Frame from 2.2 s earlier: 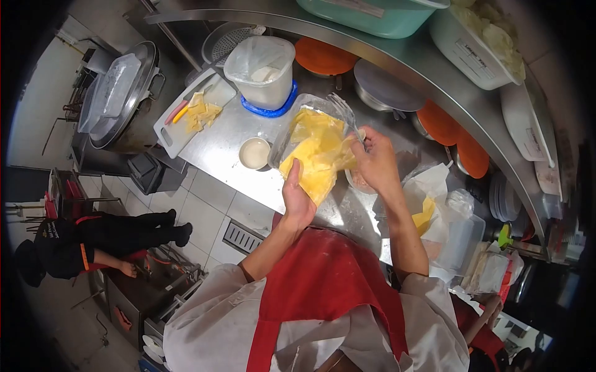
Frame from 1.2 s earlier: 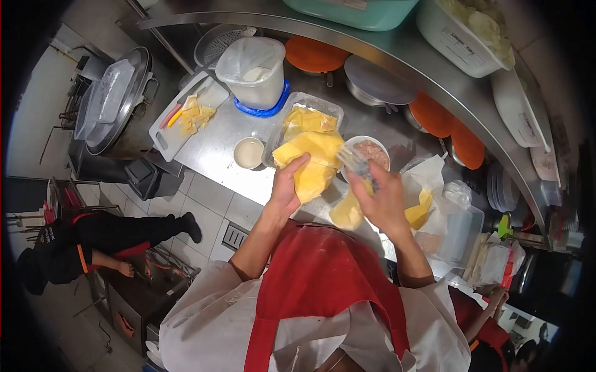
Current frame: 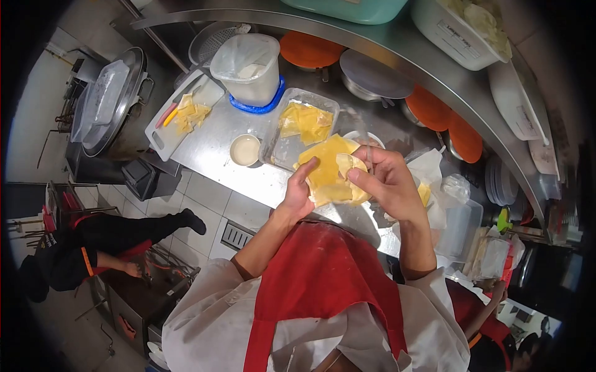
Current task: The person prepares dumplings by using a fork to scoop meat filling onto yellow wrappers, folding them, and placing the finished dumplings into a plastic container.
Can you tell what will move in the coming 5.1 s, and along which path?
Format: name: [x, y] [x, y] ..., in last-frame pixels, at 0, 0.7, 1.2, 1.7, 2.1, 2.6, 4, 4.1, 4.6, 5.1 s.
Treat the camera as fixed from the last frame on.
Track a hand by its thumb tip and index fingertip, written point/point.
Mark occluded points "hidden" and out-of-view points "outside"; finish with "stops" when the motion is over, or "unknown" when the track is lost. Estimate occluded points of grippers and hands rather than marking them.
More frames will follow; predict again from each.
metal fork: [371, 143] [363, 132] [343, 192] [339, 192] [352, 195] [396, 176] [202, 66] [196, 67] [181, 85] [240, 76]
stack of yellow wrappers: [331, 171] [330, 175] [293, 164] [295, 172] [298, 174] [358, 198] [266, 207] [261, 211] [260, 215] [256, 200]
torn yellow wrapper scrap: [332, 211] [345, 212] [345, 212] [348, 214] [360, 211] hidden [203, 98] hidden hidden hidden
left hand: [313, 159]/[334, 153] [330, 180]/[332, 160] [273, 171]/[285, 150] [278, 179]/[288, 157] [281, 181]/[292, 161] [339, 167]/[360, 164] [241, 205]/[258, 192] [235, 210]/[252, 198] [235, 216]/[253, 206] [237, 212]/[253, 187]
right hand: [346, 173]/[342, 167] [355, 157]/[361, 153] [351, 205]/[356, 196] [354, 201]/[352, 195] [363, 205]/[366, 197] [384, 187]/[383, 175] [210, 77]/[218, 76] [206, 80]/[210, 78] [185, 97]/[186, 96] [243, 95]/[247, 99]

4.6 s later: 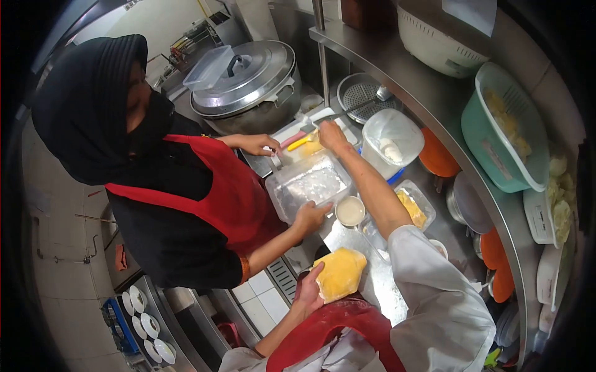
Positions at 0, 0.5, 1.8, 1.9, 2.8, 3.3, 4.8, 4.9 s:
metal fork: [324, 119] [406, 175] [461, 271] [451, 285] [429, 286] [441, 302] stops
stack of yellow wrappers: [340, 273] [349, 264] [406, 280] [395, 278] [398, 286] [412, 297] stops
left hand: [321, 264]/[337, 262] [331, 265]/[350, 252] [397, 275]/[409, 268] [387, 273]/[397, 268] [400, 276]/[406, 279] [400, 287]/[415, 286] [399, 285]/[418, 278] [400, 284]/[419, 276]
right hand: [323, 132]/[323, 131] [402, 194]/[398, 194] [454, 287]/[459, 279] [447, 298]/[452, 284] [432, 291]/[428, 283] [440, 317]/[441, 303] [440, 309]/[440, 305] [446, 310]/[448, 304]

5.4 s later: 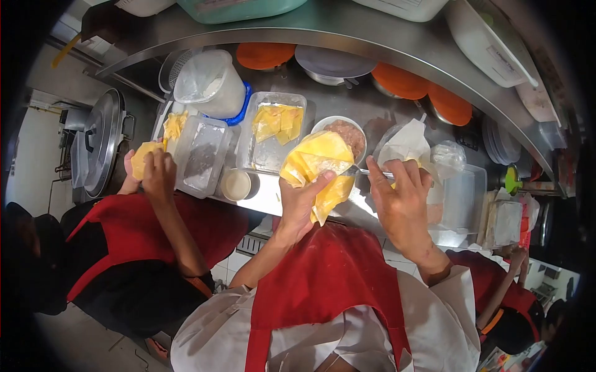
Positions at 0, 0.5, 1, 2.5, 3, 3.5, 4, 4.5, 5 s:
metal fork: [365, 172] [343, 161] [273, 140] [353, 165] [356, 164] [345, 160] [335, 165] [339, 166] [336, 159]
stack of yellow wrappers: [317, 172] [306, 185] [273, 195] [315, 186] [307, 186] [309, 183] [308, 182] [297, 176] [304, 180]
yellow wrapper with meat filling: [319, 159] [313, 163] [274, 162] [280, 122] stops
yellow wrapper with meat filling: hidden hidden hidden hidden hidden [317, 170] [314, 168] [305, 162] [309, 164]
left hand: [333, 174]/[319, 149] [291, 174]/[307, 161] [255, 191]/[263, 178] [307, 171]/[320, 171] [287, 180]/[304, 171] [288, 182]/[307, 166] [285, 182]/[306, 162] [283, 178]/[300, 160] [273, 180]/[296, 161]
right hand: [382, 188]/[376, 162] [350, 174]/[352, 156] [282, 147]/[282, 138] [360, 174]/[355, 168] [380, 176]/[366, 165] [378, 191]/[359, 162] [354, 197]/[340, 168] [373, 194]/[353, 168] [360, 179]/[346, 159]

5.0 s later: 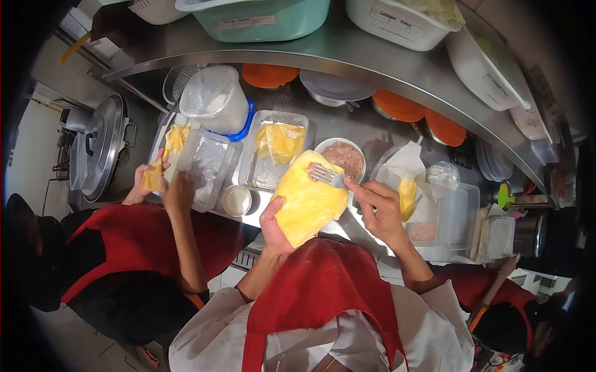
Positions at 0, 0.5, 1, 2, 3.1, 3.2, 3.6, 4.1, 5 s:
metal fork: [339, 180] [351, 190] [361, 189] [274, 158] [353, 184] [352, 184] [355, 178] [348, 178] [351, 192]
stack of yellow wrappers: [308, 200] [305, 199] [314, 187] [274, 206] [317, 209] stops
yellow wrapper with meat filling: [313, 184] [312, 189] [321, 179] [260, 179] [282, 144] stops
left hand: [279, 199]/[300, 181] [286, 207]/[301, 178] [332, 191]/[316, 165] [260, 208]/[269, 196] [310, 192]/[323, 193] [311, 192]/[324, 191] [311, 192]/[324, 192] [312, 192]/[325, 192] [288, 199]/[315, 185]
right hand: [361, 200]/[349, 181] [374, 198]/[368, 183] [386, 209]/[376, 185] [282, 164]/[285, 156] [360, 196]/[357, 189] [361, 192]/[356, 187] [363, 188]/[362, 187] [361, 175]/[357, 181] [364, 207]/[357, 193]

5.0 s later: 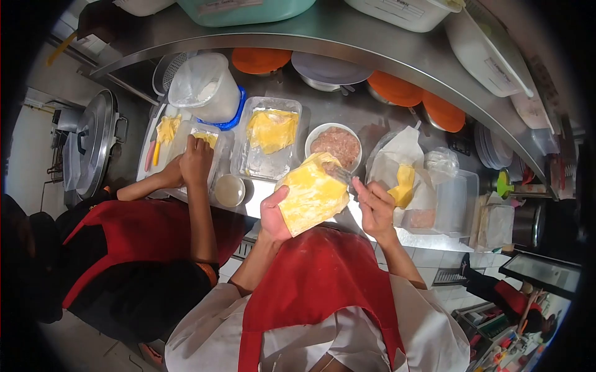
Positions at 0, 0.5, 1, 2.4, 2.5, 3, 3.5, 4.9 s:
metal fork: [347, 179] [349, 187] [349, 182] [348, 167] [306, 178] [289, 162] [267, 172] [344, 164]
stack of yellow wrappers: [312, 194] [309, 195] [305, 196] [304, 190] [301, 199] [285, 198] [277, 201] [290, 225]
yellow wrapper with meat filling: [320, 180] [316, 182] [314, 183] [307, 169] [304, 167] [283, 175] [269, 171] [268, 134]
left hand: [280, 188]/[309, 172] [275, 192]/[303, 175] [273, 197]/[301, 177] [289, 177]/[304, 166] [284, 185]/[305, 173] [268, 191]/[284, 178] [256, 194]/[273, 181] [274, 228]/[285, 212]
right hand: [361, 195]/[353, 180] [369, 200]/[357, 188] [365, 189]/[357, 176] [372, 183]/[366, 162] [326, 185]/[322, 168] [298, 175]/[298, 166] [278, 174]/[282, 166] [343, 187]/[342, 176]

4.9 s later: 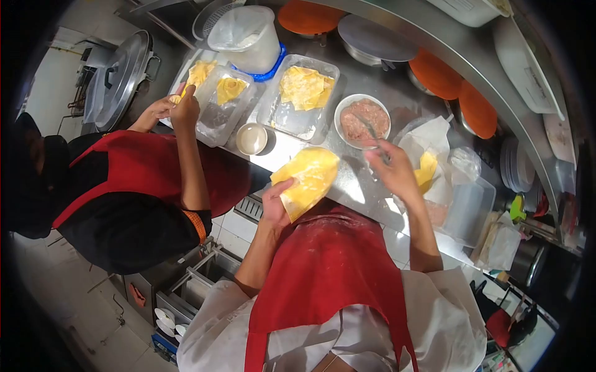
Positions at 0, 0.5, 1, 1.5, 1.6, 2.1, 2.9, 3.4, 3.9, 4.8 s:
metal fork: [372, 132] [329, 134] [335, 119] [376, 142] [373, 141] [369, 140] [369, 136] [359, 152] [372, 144] [376, 144]
stack of yellow wrappers: [305, 181] [317, 179] [320, 164] [306, 164] [306, 168] [326, 160] [325, 159] [327, 160] [296, 145] [297, 150]
left hand: [288, 181]/[302, 168] [294, 172]/[318, 165] [308, 135]/[339, 131] [278, 147]/[305, 145] [287, 155]/[308, 153] [316, 147]/[334, 146] [300, 152]/[326, 140] [302, 151]/[332, 140] [280, 143]/[295, 131] [281, 148]/[295, 137]
right hand: [367, 153]/[367, 144] [342, 149]/[346, 144] [329, 138]/[334, 130] [388, 164]/[383, 144] [379, 160]/[376, 142] [373, 150]/[368, 145] [392, 162]/[380, 139] [376, 171]/[365, 153] [385, 167]/[378, 147] [383, 154]/[372, 147]

